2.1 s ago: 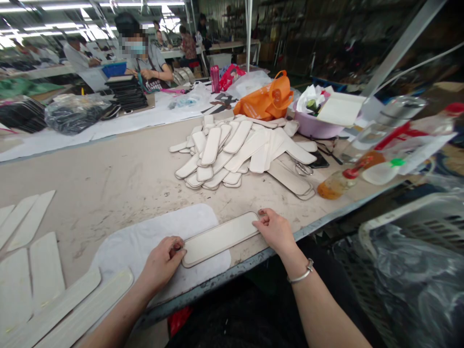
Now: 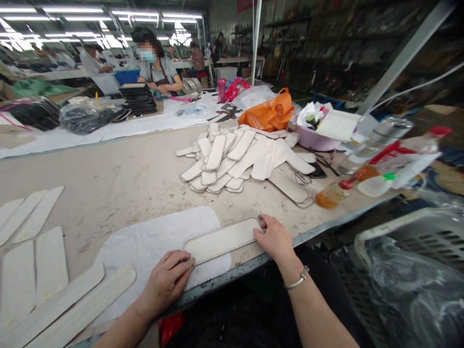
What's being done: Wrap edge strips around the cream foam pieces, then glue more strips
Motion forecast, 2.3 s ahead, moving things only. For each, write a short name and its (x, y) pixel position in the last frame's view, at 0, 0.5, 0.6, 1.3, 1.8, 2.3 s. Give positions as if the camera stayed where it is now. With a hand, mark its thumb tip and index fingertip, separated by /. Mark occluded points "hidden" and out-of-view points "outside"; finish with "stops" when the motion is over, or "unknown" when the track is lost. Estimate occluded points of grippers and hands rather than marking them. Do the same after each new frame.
cream foam piece with dark-edged backing: (223, 241) (223, 240) (222, 239) (226, 235) (216, 239) (212, 238)
left hand: (189, 269)/(197, 264) (189, 269)/(197, 263) (189, 269)/(196, 263) (218, 257)/(219, 233) (193, 271)/(198, 246) (191, 263)/(201, 243)
right hand: (260, 228)/(260, 217) (201, 268)/(209, 235) (212, 259)/(221, 230) (238, 245)/(251, 223) (239, 245)/(251, 223) (235, 249)/(242, 225)

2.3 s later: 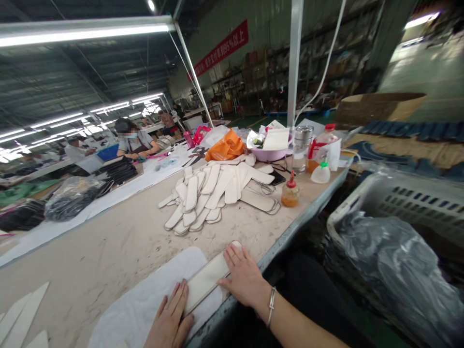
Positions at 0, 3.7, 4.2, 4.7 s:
cream foam piece with dark-edged backing: (207, 277) (200, 188) stops
cream foam strip: (26, 315) (6, 327) (25, 270) (186, 279)
beige dark-edged backing piece: (258, 200) hidden (213, 278) (219, 284)
left hand: (186, 313)/(190, 287) outside (53, 294)/(55, 290) (142, 294)/(144, 284)

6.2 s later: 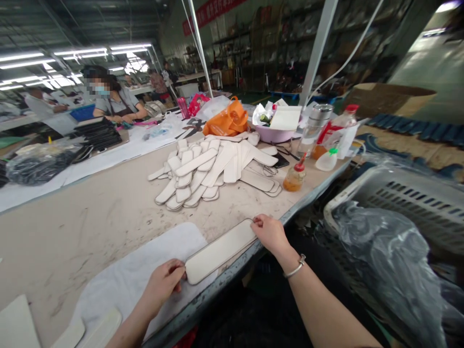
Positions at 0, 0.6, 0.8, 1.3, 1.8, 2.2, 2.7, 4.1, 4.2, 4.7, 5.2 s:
left hand: (186, 266)/(185, 274) (190, 263)/(187, 272) (191, 262)/(188, 271) (192, 261)/(188, 270) (185, 275)/(188, 269) (188, 283)/(194, 277) (189, 283)/(194, 279) (189, 283)/(195, 278) (189, 283)/(194, 277) (181, 277)/(185, 270) (236, 279)/(228, 247)
right hand: (256, 224)/(254, 223) (254, 224)/(254, 224) (255, 224)/(254, 223) (255, 223)/(254, 223) (254, 224)/(254, 224) (254, 224)/(254, 223) (255, 223)/(253, 222) (227, 249)/(226, 227) (210, 277)/(206, 247) (241, 236)/(244, 217) (241, 236)/(244, 217)

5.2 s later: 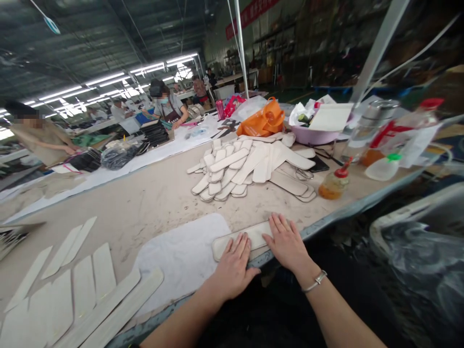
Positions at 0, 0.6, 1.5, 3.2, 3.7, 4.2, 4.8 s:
cream foam strip: (248, 239) (244, 236) hidden (219, 158) stops
cream foam strip: (125, 310) (125, 310) (125, 310) (125, 310) (125, 310) (125, 314) (134, 295)
beige dark-edged backing piece: (289, 183) (289, 183) (289, 183) hidden hidden hidden (236, 247)
left hand: (258, 272)/(252, 241) (225, 249)/(225, 232) unknown
right hand: (266, 235)/(270, 217) (270, 233)/(278, 212) (279, 230)/(278, 216) unknown

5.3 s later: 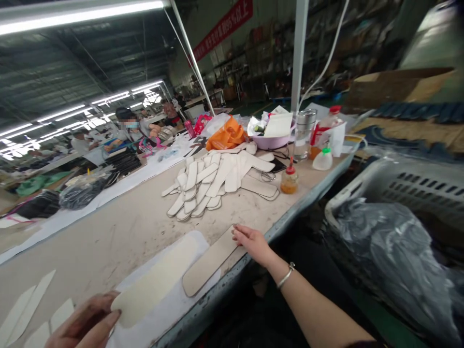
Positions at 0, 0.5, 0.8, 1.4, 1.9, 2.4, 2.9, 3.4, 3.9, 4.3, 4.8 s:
cream foam strip: (156, 298) (195, 268) (207, 257) (211, 256) (213, 256) (213, 254) (210, 255) (211, 254) (212, 254) (209, 253) (205, 254)
right hand: (235, 231)/(232, 227) (234, 234)/(232, 234) (239, 229)/(239, 224) (240, 229)/(242, 227) (240, 230)/(242, 228) (240, 230)/(242, 228) (239, 230)/(241, 227) (240, 229)/(241, 228) (240, 230)/(242, 229) (240, 229)/(240, 229) (226, 240)/(226, 225)

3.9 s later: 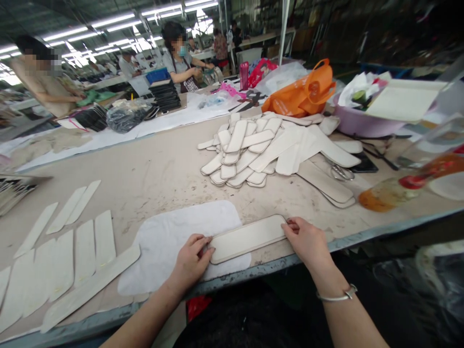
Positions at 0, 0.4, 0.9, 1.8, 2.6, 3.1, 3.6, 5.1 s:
cream foam strip: (248, 238) (248, 239) (247, 242) (244, 243) (242, 244) (240, 244) (239, 243) (268, 136)
left hand: (211, 248)/(212, 239) (213, 250)/(216, 244) (214, 252)/(217, 244) (216, 251)/(217, 236) (220, 291)/(221, 258) (217, 288)/(221, 254) (214, 244)/(217, 227) (351, 201)/(338, 199)
right hand: (286, 225)/(287, 224) (288, 225)/(286, 224) (273, 234)/(276, 215) (271, 239)/(275, 218) (271, 239)/(276, 218) (238, 264)/(244, 234) (256, 220)/(257, 203) (262, 236)/(251, 226)

